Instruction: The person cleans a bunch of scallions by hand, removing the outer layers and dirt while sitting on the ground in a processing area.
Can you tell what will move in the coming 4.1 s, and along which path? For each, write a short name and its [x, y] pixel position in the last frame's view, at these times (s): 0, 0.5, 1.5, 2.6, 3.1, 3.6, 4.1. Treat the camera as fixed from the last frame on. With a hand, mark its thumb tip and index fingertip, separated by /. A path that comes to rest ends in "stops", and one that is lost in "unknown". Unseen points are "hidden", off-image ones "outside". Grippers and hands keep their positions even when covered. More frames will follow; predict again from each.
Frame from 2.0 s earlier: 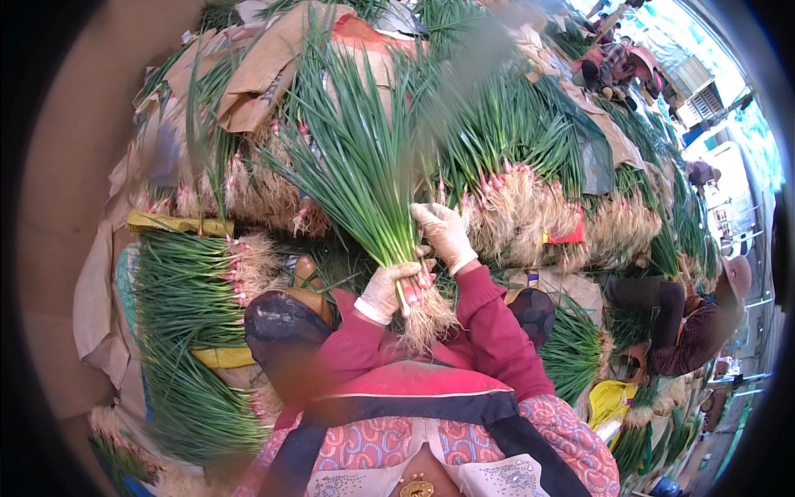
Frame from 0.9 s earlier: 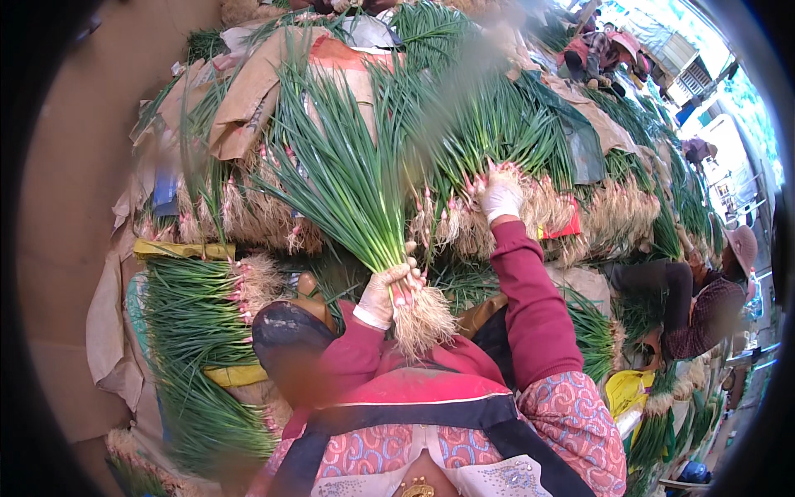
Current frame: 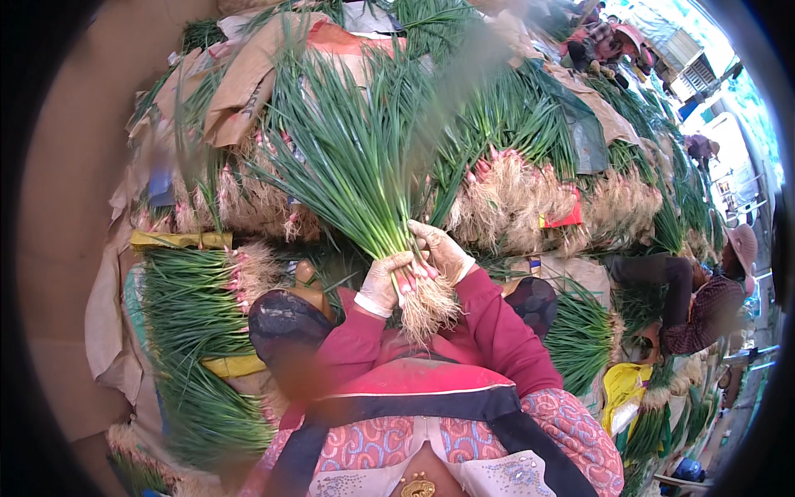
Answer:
large bunch of scallions: [370, 199] [353, 221] [328, 229] [353, 202] [352, 204] [349, 208] [348, 213]
left hand: [405, 255]/[421, 245] [384, 277]/[395, 267] [351, 304]/[358, 264] [396, 260]/[405, 232] [398, 262]/[406, 239] [392, 265]/[405, 246] [389, 270]/[399, 251]
right hand: [413, 225]/[411, 236] [391, 244]/[391, 257] [393, 253]/[398, 263] [479, 187]/[481, 177] [477, 183]/[478, 182] [406, 229]/[400, 235] [395, 220]/[385, 225]

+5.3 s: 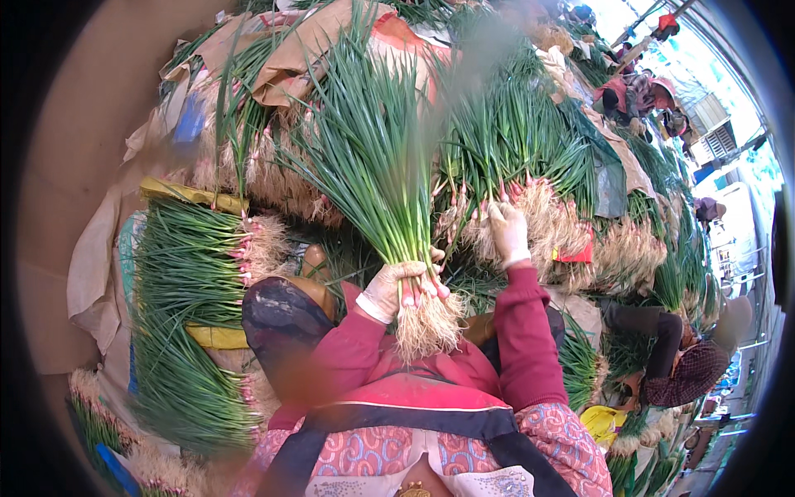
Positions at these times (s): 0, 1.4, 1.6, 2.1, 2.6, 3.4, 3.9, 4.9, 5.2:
large bunch of scallions: [386, 199] [394, 203] [392, 203] [394, 202] [399, 206] stops
left hand: [421, 269]/[440, 253] [418, 273]/[434, 265] [414, 272]/[429, 260] [417, 277]/[445, 260] [432, 273]/[447, 255] [426, 276]/[441, 263] [429, 274]/[451, 256] [425, 269]/[443, 283] [428, 271]/[447, 270]
right hand: [488, 206]/[484, 212] [429, 243]/[427, 244] [439, 235]/[425, 247] [480, 208]/[487, 204] [468, 257]/[468, 251] [461, 229]/[463, 236] [504, 203]/[508, 201] [441, 261]/[442, 248] [453, 242]/[453, 246]

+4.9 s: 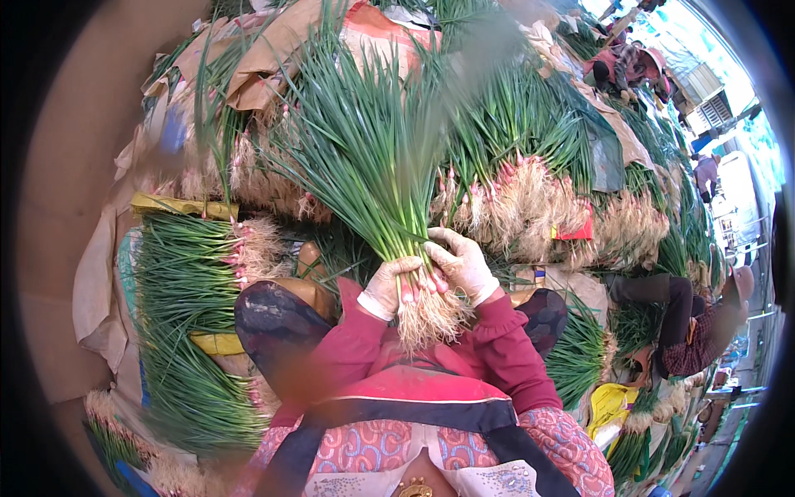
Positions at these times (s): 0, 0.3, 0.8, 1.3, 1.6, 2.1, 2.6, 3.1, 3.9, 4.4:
left hand: [413, 259]/[433, 272] [416, 261]/[436, 258] [416, 264]/[436, 238] [418, 263]/[439, 240] [416, 262]/[444, 249] [414, 263]/[439, 251] [412, 265]/[434, 245] [414, 265]/[433, 233] [414, 264]/[433, 241] [418, 259]/[443, 249]
right hand: [430, 249]/[430, 235] [441, 229]/[441, 233] [474, 194]/[484, 193] [477, 205]/[479, 207] [450, 247]/[448, 251] [438, 228]/[433, 236] [456, 215]/[463, 216] [463, 170]/[469, 165] [511, 178]/[503, 183] [452, 236]/[448, 236]

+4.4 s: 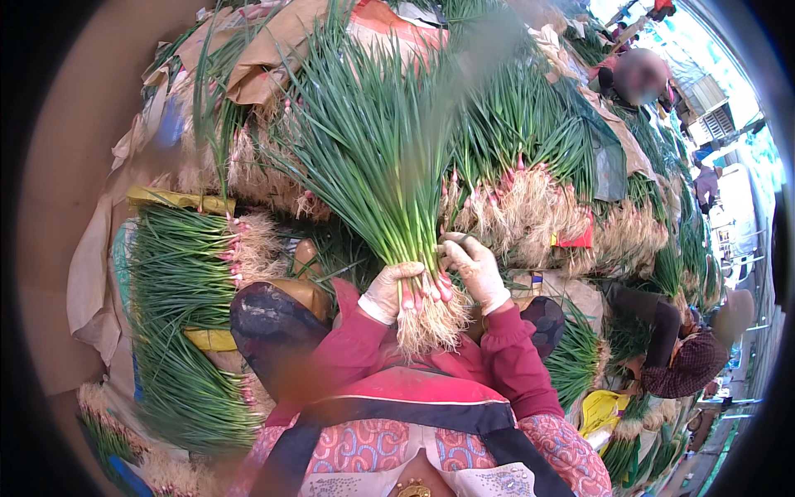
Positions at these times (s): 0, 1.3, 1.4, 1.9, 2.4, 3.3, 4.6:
large bunch of scallions: [388, 201] [352, 151] [321, 149] [125, 305] [181, 418] [190, 386] [190, 386]
left hand: [416, 266]/[441, 256] [429, 272]/[435, 260] [402, 285]/[407, 266] [147, 355]/[148, 326] [219, 420]/[221, 408] [205, 389]/[193, 391] [460, 244]/[462, 247]
right hand: [451, 244]/[446, 243] [452, 245]/[463, 203] [427, 256]/[433, 219] [281, 377]/[302, 381] [327, 275]/[345, 308] [411, 281]/[416, 282] [466, 259]/[462, 262]

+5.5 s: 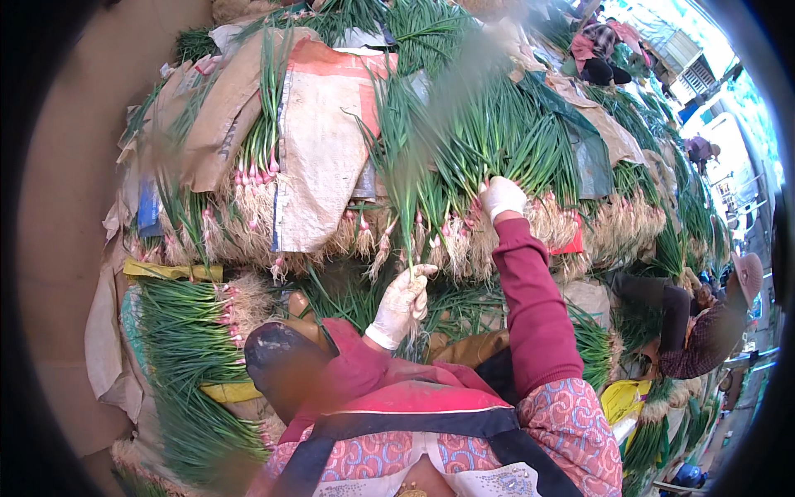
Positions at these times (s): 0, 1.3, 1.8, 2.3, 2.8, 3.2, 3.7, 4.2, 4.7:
small bunch of scallions: [406, 221] [406, 241] [398, 243] [374, 253] [355, 239] [355, 231] [368, 216] [367, 225] [362, 233]
left hand: [421, 279]/[431, 271] [420, 289]/[422, 291] [414, 298]/[413, 298] [397, 307]/[394, 281] [384, 305]/[382, 285] [386, 292]/[383, 272] [391, 289]/[391, 271] [388, 287]/[388, 268] [392, 287]/[401, 272]
right hand: [479, 183]/[489, 186] [423, 273]/[418, 282] [417, 278]/[420, 286] [432, 311]/[441, 308] [420, 292]/[423, 290] [439, 188]/[447, 180] [506, 183]/[534, 173] [473, 184]/[484, 168] [446, 195]/[456, 194]

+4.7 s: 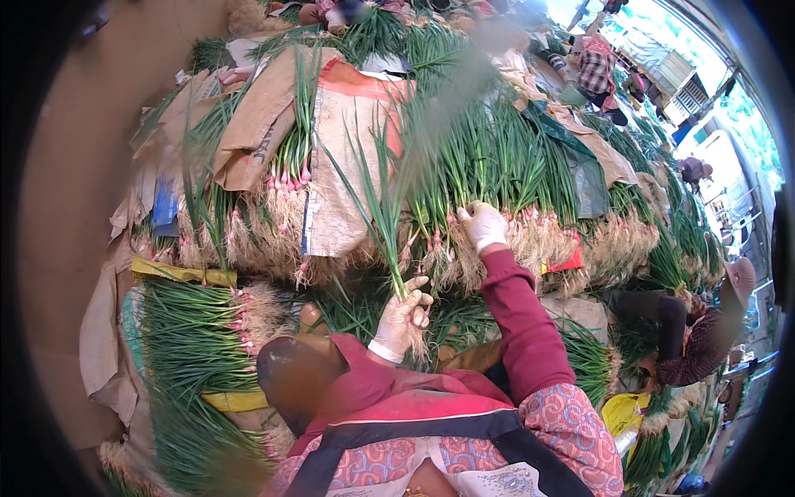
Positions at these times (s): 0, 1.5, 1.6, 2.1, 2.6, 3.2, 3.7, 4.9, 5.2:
small bunch of scallions: [388, 242] [402, 254] [400, 256] [398, 251] [384, 251] [396, 257] stops
left hand: [415, 293]/[422, 280] [427, 299]/[430, 296] [427, 301]/[428, 300] [418, 301]/[420, 296] [428, 295]/[434, 282] [426, 300]/[428, 297] [420, 300]/[428, 297] [425, 293]/[434, 281] [422, 293]/[429, 283]
right hand: [462, 212]/[471, 212] [437, 296]/[436, 303] [432, 284]/[436, 293] [426, 291]/[433, 299] [468, 213]/[471, 215] [434, 282]/[432, 296] [429, 280]/[420, 285] [454, 214]/[462, 215] [462, 216]/[466, 222]

